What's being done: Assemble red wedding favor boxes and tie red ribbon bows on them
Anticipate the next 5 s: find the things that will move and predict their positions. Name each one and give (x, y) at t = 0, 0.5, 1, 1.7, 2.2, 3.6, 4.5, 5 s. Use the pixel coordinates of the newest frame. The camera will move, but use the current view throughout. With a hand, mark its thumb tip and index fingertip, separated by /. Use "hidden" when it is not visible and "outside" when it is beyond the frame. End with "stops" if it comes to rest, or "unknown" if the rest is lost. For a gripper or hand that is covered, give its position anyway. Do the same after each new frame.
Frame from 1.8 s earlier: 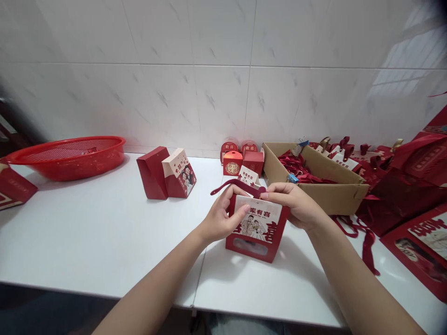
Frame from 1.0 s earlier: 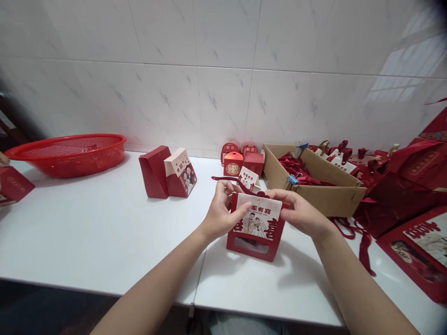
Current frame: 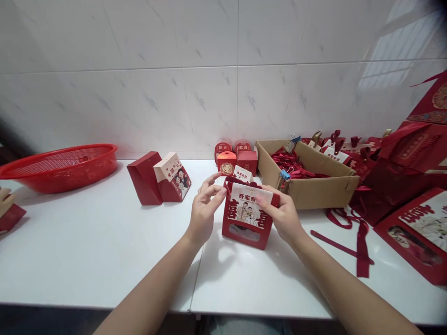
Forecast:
red wedding favor box with window and white illustrated panel: (248, 215) (246, 216) (246, 218) (247, 226) (244, 227) stops
dark red ribbon: (240, 181) (236, 191) (235, 192) (235, 199) stops
left hand: (223, 188)/(227, 199) (241, 200)/(241, 198) (239, 202)/(236, 204) (242, 209)/(219, 204) (242, 208)/(223, 196) (244, 206)/(224, 181) (246, 205)/(228, 180) (244, 205)/(231, 190)
right hand: (256, 196)/(253, 189) (252, 203)/(247, 196) (251, 204)/(247, 196) (248, 209)/(250, 208) (250, 209)/(247, 204) (247, 203)/(244, 204) (246, 200)/(241, 199) (245, 204)/(239, 196)

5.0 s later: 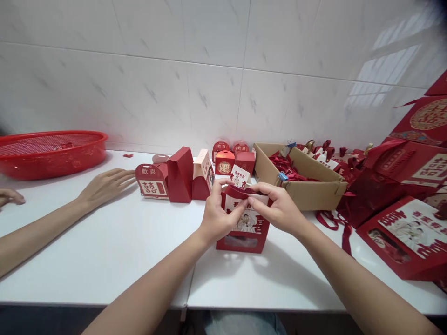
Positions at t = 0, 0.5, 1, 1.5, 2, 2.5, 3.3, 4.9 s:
red wedding favor box with window and white illustrated panel: (244, 221) (244, 222) (247, 227) (247, 227) (246, 228) (247, 223) (394, 235) (394, 230)
dark red ribbon: (237, 193) (237, 193) (239, 195) (239, 193) (239, 192) (244, 191) (414, 202) outside
left hand: (247, 202)/(236, 187) (248, 203)/(236, 193) (248, 206)/(235, 193) (248, 204)/(234, 192) (249, 203)/(233, 192) (238, 195)/(233, 188) (238, 190)/(235, 190) (211, 181)/(187, 168)
right hand: (248, 200)/(242, 193) (251, 199)/(248, 201) (248, 202)/(253, 205) (250, 196)/(250, 204) (251, 197)/(250, 205) (263, 238)/(262, 209) (404, 256)/(438, 254) outside

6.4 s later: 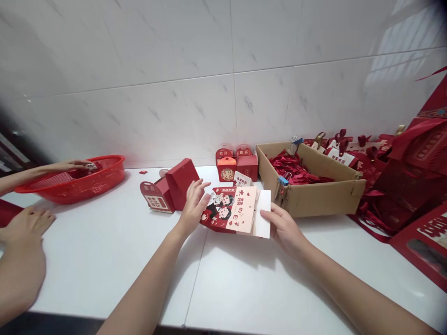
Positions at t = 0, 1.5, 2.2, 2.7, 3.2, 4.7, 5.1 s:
red and pink favor box with cartoon bride and groom: (233, 210) (244, 213) (245, 221) (248, 221) (253, 239) (241, 230) (241, 231)
left hand: (209, 193)/(211, 184) (226, 216)/(235, 199) (228, 236)/(226, 210) (233, 214)/(226, 190) (233, 220)/(230, 201) (234, 206)/(227, 212) (234, 206)/(227, 212)
right hand: (259, 210)/(252, 202) (266, 217)/(256, 195) (264, 222)/(252, 212) (282, 199)/(263, 195) (273, 215)/(270, 214) (284, 165)/(284, 163) (288, 162)/(289, 159)

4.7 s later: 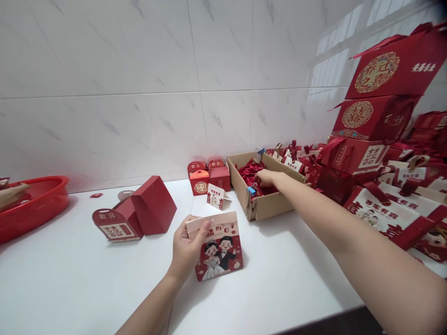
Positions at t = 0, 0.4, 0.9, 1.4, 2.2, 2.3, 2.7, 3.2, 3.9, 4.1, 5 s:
red and pink favor box with cartoon bride and groom: (217, 247) (217, 247) (217, 247) (216, 247) (215, 245) (214, 245) (216, 243) (216, 243) (216, 243) (214, 249) (224, 254)
dark red ribbon: hidden hidden hidden (249, 222) (224, 266) (226, 263) (220, 262) (225, 269) (221, 256) (234, 248) (232, 245)
left hand: (209, 223)/(203, 231) (209, 223)/(202, 231) (209, 223)/(204, 229) (207, 235)/(209, 227) (210, 246)/(218, 243) (214, 248)/(221, 245) (220, 255)/(213, 238) (216, 249)/(219, 247) (210, 250)/(211, 243) (207, 237)/(194, 208) (212, 241)/(215, 227)
right hand: (253, 176)/(253, 174) (256, 173)/(257, 170) (261, 158)/(259, 166) (260, 210)/(250, 215) (245, 232)/(239, 237) (234, 237)/(230, 241) (220, 255)/(214, 250) (221, 256)/(220, 252) (224, 254)/(218, 255) (237, 241)/(232, 240) (230, 229)/(226, 219)

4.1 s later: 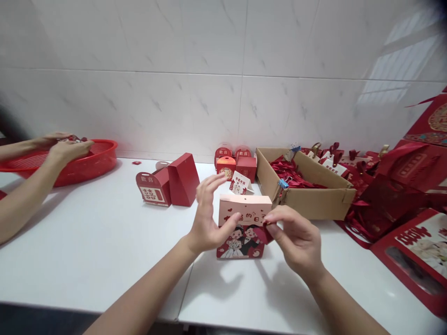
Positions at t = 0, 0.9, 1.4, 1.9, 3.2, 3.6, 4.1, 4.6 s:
red and pink favor box with cartoon bride and groom: (242, 228) (251, 236) (248, 244) (243, 242) (243, 248) (241, 217) stops
dark red ribbon: (265, 232) (260, 230) (257, 241) (249, 240) (270, 205) (273, 222) (266, 234) (264, 233)
left hand: (236, 215)/(228, 184) (239, 221)/(245, 208) (256, 231)/(238, 222) (247, 218)/(239, 219) (249, 228)/(249, 223) (248, 227)/(251, 229) (248, 228)/(257, 230) (248, 226)/(250, 227)
right hand: (268, 226)/(264, 223) (259, 214)/(257, 203) (252, 225)/(266, 228) (271, 229)/(273, 230) (289, 186)/(297, 183) (267, 213)/(265, 204) (256, 226)/(253, 223) (259, 226)/(253, 224)

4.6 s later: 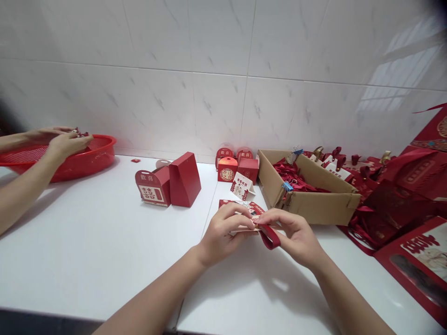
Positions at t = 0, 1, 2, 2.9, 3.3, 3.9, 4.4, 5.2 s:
red and pink favor box with cartoon bride and groom: (244, 217) (247, 218) (249, 219) (275, 240) (396, 256) (433, 273) (439, 272) (444, 272)
dark red ribbon: (270, 237) (265, 239) (269, 232) (291, 209) (442, 233) outside outside outside
left hand: (253, 229)/(256, 231) (253, 230)/(254, 228) (253, 232)/(261, 226) (257, 230)/(255, 202) (258, 240)/(262, 213) (262, 240)/(258, 229) (260, 240)/(258, 228) (257, 239)/(256, 228)
right hand: (264, 230)/(258, 227) (266, 238)/(256, 224) (256, 236)/(257, 230) (286, 260)/(286, 228) (401, 277)/(422, 273) (439, 295)/outside outside outside

